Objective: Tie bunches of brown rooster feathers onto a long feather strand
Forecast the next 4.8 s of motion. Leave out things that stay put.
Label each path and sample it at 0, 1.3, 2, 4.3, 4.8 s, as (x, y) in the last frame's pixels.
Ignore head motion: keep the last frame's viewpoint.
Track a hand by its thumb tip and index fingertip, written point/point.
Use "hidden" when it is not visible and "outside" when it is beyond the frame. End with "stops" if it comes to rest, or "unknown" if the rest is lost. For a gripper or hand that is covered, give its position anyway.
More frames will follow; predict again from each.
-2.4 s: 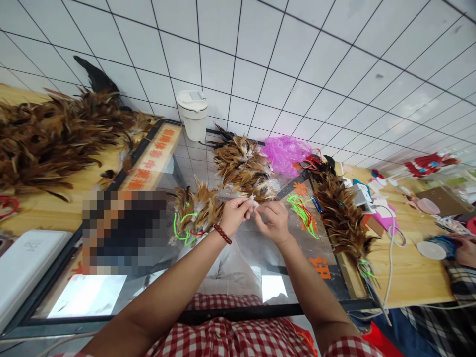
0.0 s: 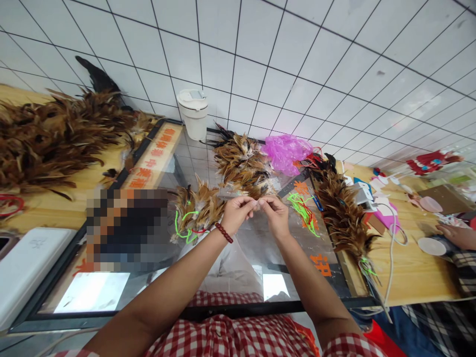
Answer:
small bunch of brown feathers: (252, 203) (254, 205) (256, 201) (251, 200) (248, 194)
left hand: (257, 201)/(256, 204) (256, 202)/(255, 205) (258, 205)/(263, 199) (253, 199)/(252, 208) (248, 195)/(250, 202)

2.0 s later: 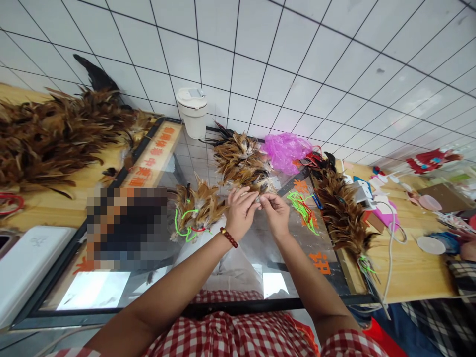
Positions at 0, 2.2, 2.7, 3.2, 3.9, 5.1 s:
small bunch of brown feathers: (256, 199) (250, 198) (248, 193) (246, 191) (250, 198) (250, 195)
left hand: (258, 203)/(262, 197) (252, 197)/(251, 206) (247, 193)/(249, 200) (246, 192)/(247, 202) (257, 200)/(253, 211) (252, 196)/(253, 201)

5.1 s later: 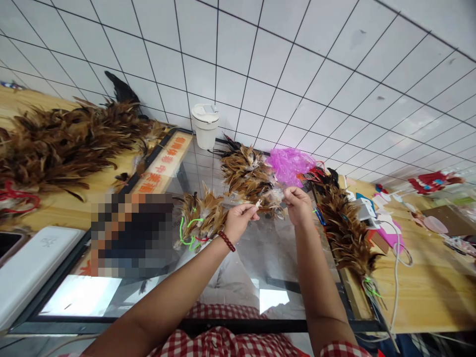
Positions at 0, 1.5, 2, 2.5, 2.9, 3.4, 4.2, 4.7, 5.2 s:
right hand: (283, 194)/(283, 198) (261, 200)/(258, 199) (258, 204)/(257, 200) (259, 210)/(257, 208) (258, 207)/(256, 211) (261, 205)/(255, 200) (259, 206)/(257, 210) (262, 204)/(261, 209) (280, 207)/(275, 205)

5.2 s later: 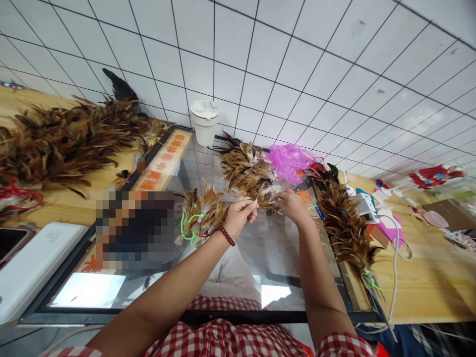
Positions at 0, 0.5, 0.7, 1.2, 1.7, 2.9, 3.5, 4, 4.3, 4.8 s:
small bunch of brown feathers: (253, 204) (250, 201) (248, 199) (248, 198) (248, 186) (255, 191) (259, 195) (251, 190) stops
single brown feather: (274, 201) (265, 194) hidden hidden hidden hidden hidden hidden hidden hidden
left hand: (257, 204)/(258, 208) (255, 200)/(256, 202) (252, 198)/(251, 197) (253, 194)/(252, 198) (254, 183)/(253, 187) (260, 189)/(258, 191) (266, 195)/(265, 203) (256, 186)/(256, 190) (255, 185)/(255, 189) (259, 187)/(258, 189)
right hand: (280, 202)/(275, 201) (264, 196)/(266, 202) (253, 199)/(255, 206) (259, 198)/(260, 202) (282, 200)/(281, 202) (259, 193)/(263, 191) (264, 191)/(263, 194) (265, 190)/(265, 191) (265, 191)/(263, 195) (258, 193)/(256, 197)

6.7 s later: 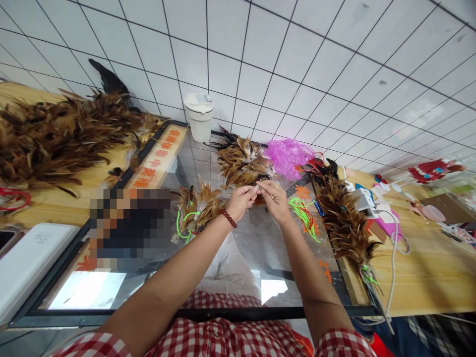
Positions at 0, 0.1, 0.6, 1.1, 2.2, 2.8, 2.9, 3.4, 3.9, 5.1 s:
left hand: (260, 188)/(260, 193) (260, 187)/(260, 193) (259, 187)/(258, 193) (264, 191)/(261, 199) (253, 182)/(253, 185) (256, 185)/(254, 187) (257, 186)/(256, 187) (255, 185)/(255, 189) (260, 189)/(260, 196) (260, 188)/(259, 197)
right hand: (263, 190)/(254, 183) (262, 191)/(254, 183) (263, 193)/(254, 182) (262, 189)/(260, 193) (256, 190)/(255, 195) (253, 190)/(253, 197) (253, 190)/(255, 198) (255, 189)/(257, 190) (261, 187)/(258, 184) (262, 191)/(255, 182)

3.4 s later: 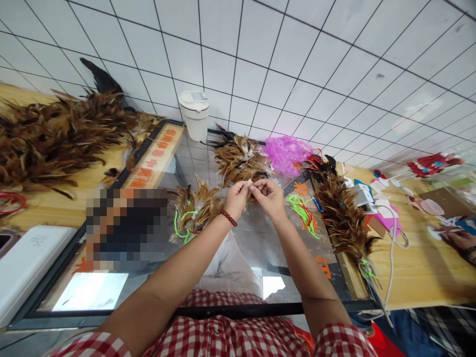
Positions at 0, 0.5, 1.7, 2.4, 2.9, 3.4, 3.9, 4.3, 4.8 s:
small bunch of brown feathers: (248, 185) (254, 187) (252, 188) (254, 190) (260, 187) (246, 185) (249, 185) (249, 187) (258, 195)
left hand: (253, 183)/(252, 187) (258, 187)/(258, 194) (258, 186)/(257, 195) (258, 187)/(259, 195) (265, 189)/(266, 191) (248, 179)/(249, 185) (250, 180)/(252, 188) (252, 182)/(254, 190) (263, 192)/(263, 198)
right hand: (252, 187)/(254, 188) (258, 185)/(256, 182) (259, 189)/(252, 180) (280, 176)/(277, 181) (264, 183)/(262, 188) (279, 198)/(273, 197) (279, 200)/(274, 196) (278, 201)/(273, 201) (268, 193)/(261, 194)

